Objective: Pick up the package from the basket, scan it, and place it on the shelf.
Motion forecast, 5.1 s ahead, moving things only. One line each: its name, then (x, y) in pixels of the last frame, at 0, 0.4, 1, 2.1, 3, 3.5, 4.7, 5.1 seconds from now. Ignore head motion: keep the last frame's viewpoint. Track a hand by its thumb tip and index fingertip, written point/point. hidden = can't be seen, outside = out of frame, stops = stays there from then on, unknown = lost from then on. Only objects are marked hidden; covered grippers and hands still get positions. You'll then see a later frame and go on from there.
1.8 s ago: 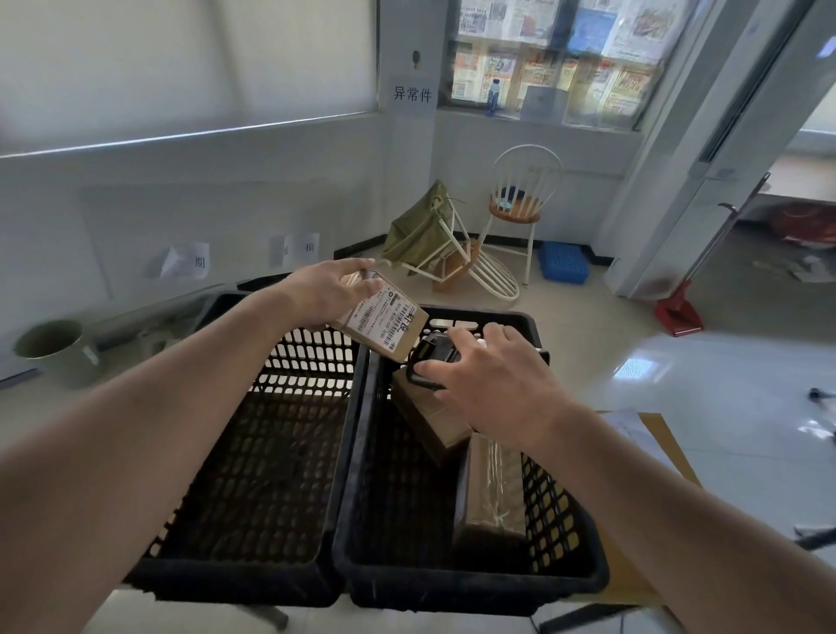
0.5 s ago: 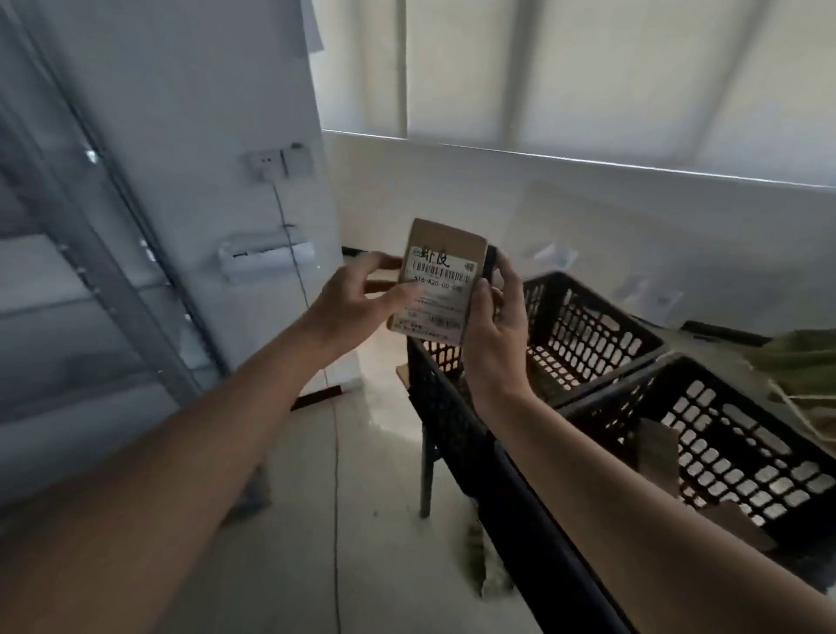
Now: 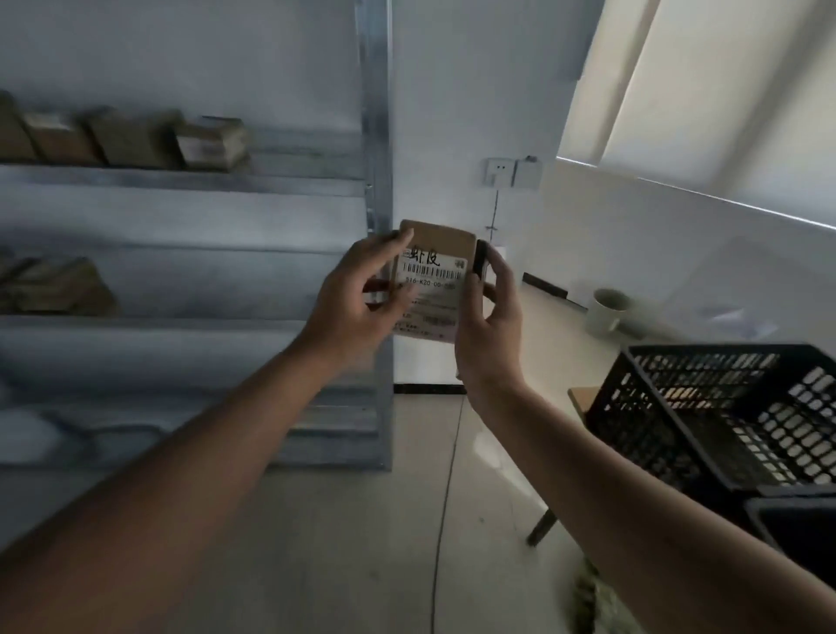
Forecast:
small cardboard box with barcode label: (432, 281) (226, 273) (111, 257) (79, 279) (104, 292) (111, 291) (104, 282) (104, 282)
black handheld barcode scanner: (479, 264) (251, 242) (129, 225) (91, 258) (115, 273) (116, 268) outside outside
left hand: (413, 286)/(406, 228) (186, 274)/(169, 224) (75, 245)/(56, 218) (42, 275)/(48, 247) (75, 288)/(91, 267) (86, 292)/(100, 267) outside outside
right hand: (474, 272)/(485, 242) (247, 256)/(263, 223) (126, 233)/(134, 212) (83, 261)/(98, 248) (107, 277)/(124, 264) (108, 271)/(125, 260) outside/(1, 228) outside

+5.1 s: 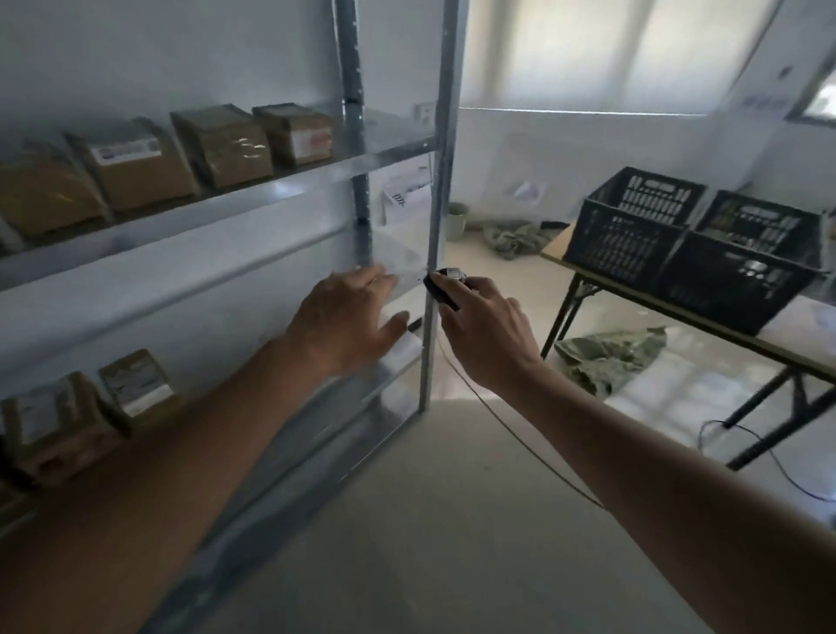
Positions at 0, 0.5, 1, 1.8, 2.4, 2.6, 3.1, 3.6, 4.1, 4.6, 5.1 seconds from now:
long cardboard box marked 7786: hidden (726, 244) (726, 244) (726, 244) (726, 244) (726, 244) (722, 245) (739, 234) (763, 203) (778, 167) (750, 154)
black handheld barcode scanner: (444, 288) (723, 281) (790, 240) (818, 216) (772, 230) (768, 237) (764, 244) (769, 230) (790, 205) (819, 182) (797, 168)
left hand: (408, 309)/(394, 271) (685, 285)/(662, 252) (753, 232)/(746, 211) (787, 217)/(780, 208) (746, 236)/(745, 228) (739, 246)/(745, 237) (736, 251)/(736, 242) (746, 234)/(730, 214) (763, 206)/(759, 182) (774, 172)/(779, 142) (750, 151)/(752, 129)
right hand: (442, 304)/(431, 270) (714, 294)/(712, 263) (783, 247)/(785, 232) (815, 218)/(818, 208) (771, 230)/(773, 227) (767, 236)/(769, 233) (763, 244)/(764, 241) (771, 229)/(772, 228) (792, 204)/(788, 200) (825, 181)/(811, 176) (796, 173)/(784, 169)

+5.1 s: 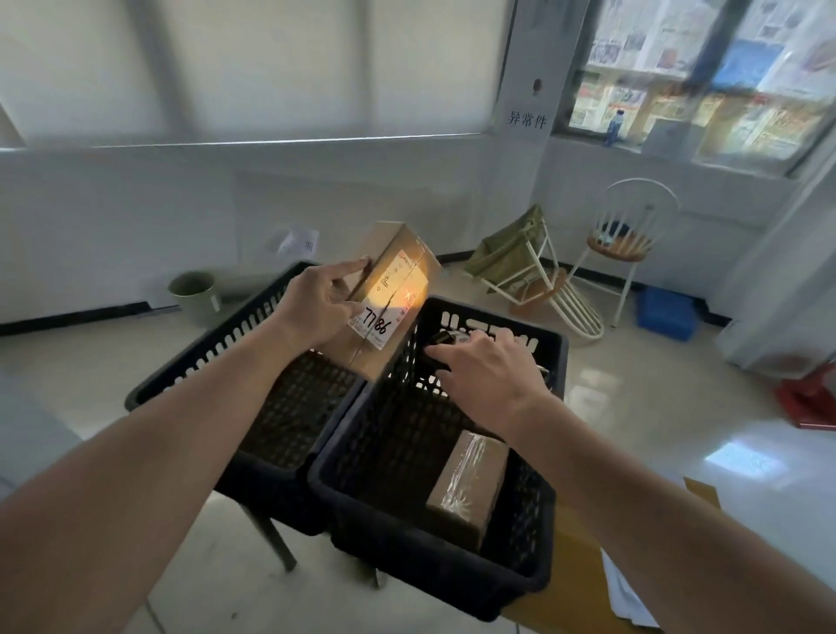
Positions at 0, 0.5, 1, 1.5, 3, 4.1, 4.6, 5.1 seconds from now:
long cardboard box marked 7786: (381, 298) (325, 305) (310, 302) (251, 284) hidden hidden hidden hidden
black handheld barcode scanner: (447, 345) (386, 360) (360, 359) (318, 259) hidden hidden hidden hidden
left hand: (363, 305)/(363, 254) (298, 308)/(306, 256) (276, 310)/(286, 252) (194, 313)/(183, 235) unknown
right hand: (440, 364)/(430, 341) (374, 380)/(373, 360) (350, 365)/(354, 338) (318, 270)/(324, 227) unknown

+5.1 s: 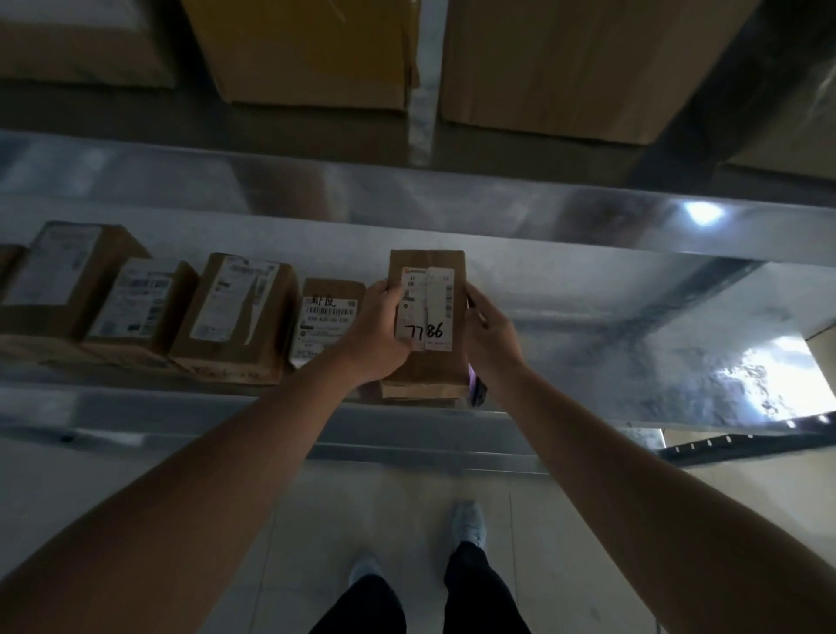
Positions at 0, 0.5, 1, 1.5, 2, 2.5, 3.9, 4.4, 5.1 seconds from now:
long cardboard box marked 7786: (426, 323) (415, 316) (402, 301) (402, 301) hidden hidden hidden hidden hidden
black handheld barcode scanner: (475, 353) (462, 336) (542, 331) outside hidden hidden hidden hidden hidden
left hand: (417, 344)/(407, 284) (400, 345)/(402, 276) (482, 348)/(492, 286) outside unknown
right hand: (467, 304)/(458, 286) (455, 292)/(449, 276) (541, 347)/(550, 302) outside unknown

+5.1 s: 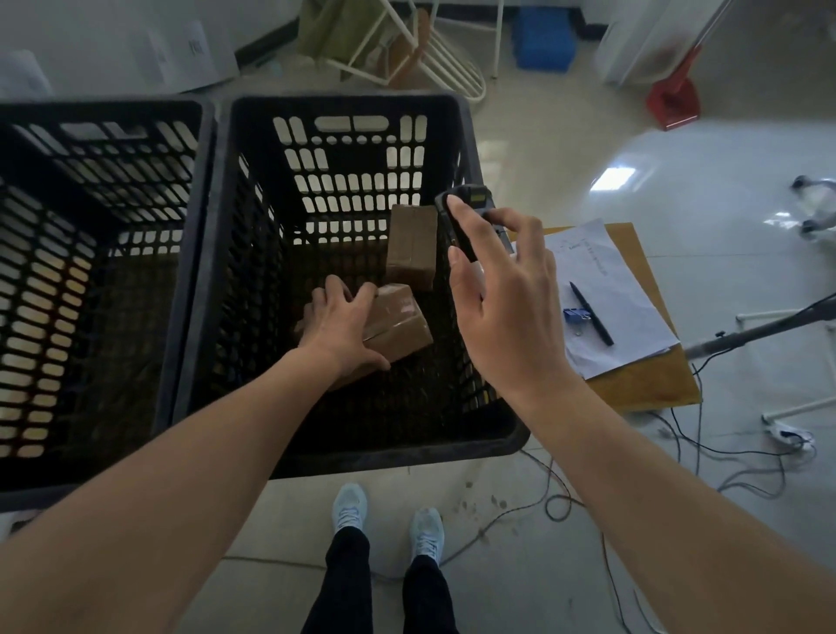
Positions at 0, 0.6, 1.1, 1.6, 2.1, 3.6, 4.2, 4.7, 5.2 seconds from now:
taped cardboard box with white label: (379, 332) (377, 351) (367, 320) (380, 329) (363, 330) outside outside outside hidden
black handheld barcode scanner: (468, 216) (431, 215) (411, 220) (415, 232) (409, 275) (166, 298) (152, 292) outside hidden
left hand: (390, 364)/(370, 291) (385, 377)/(334, 306) (368, 342)/(326, 305) (376, 336)/(353, 283) (362, 337)/(344, 269) (25, 182)/outside (13, 175)/outside outside unknown
right hand: (458, 251)/(465, 198) (423, 247)/(427, 196) (405, 252)/(409, 203) (407, 262)/(412, 216) (405, 284)/(405, 233) (132, 311)/(124, 242) (118, 303)/(116, 237) outside unknown

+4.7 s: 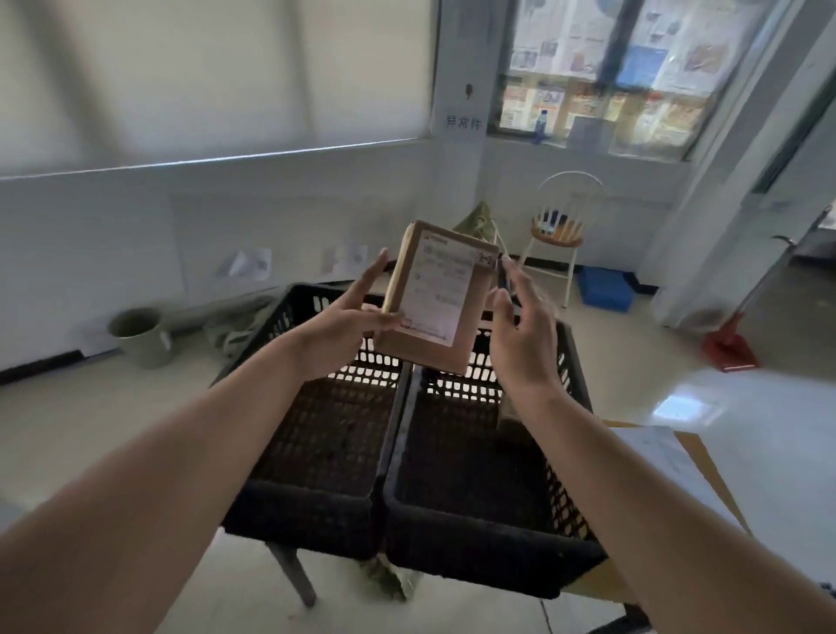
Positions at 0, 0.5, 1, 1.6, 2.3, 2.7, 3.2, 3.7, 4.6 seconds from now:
taped cardboard box with white label: (438, 297) (330, 391) hidden hidden hidden hidden hidden hidden hidden
black handheld barcode scanner: (503, 276) (387, 330) hidden hidden hidden hidden hidden hidden hidden
left hand: (404, 325)/(389, 251) (291, 425)/(267, 358) unknown
right hand: (503, 287)/(508, 253) (392, 344)/(375, 301) unknown

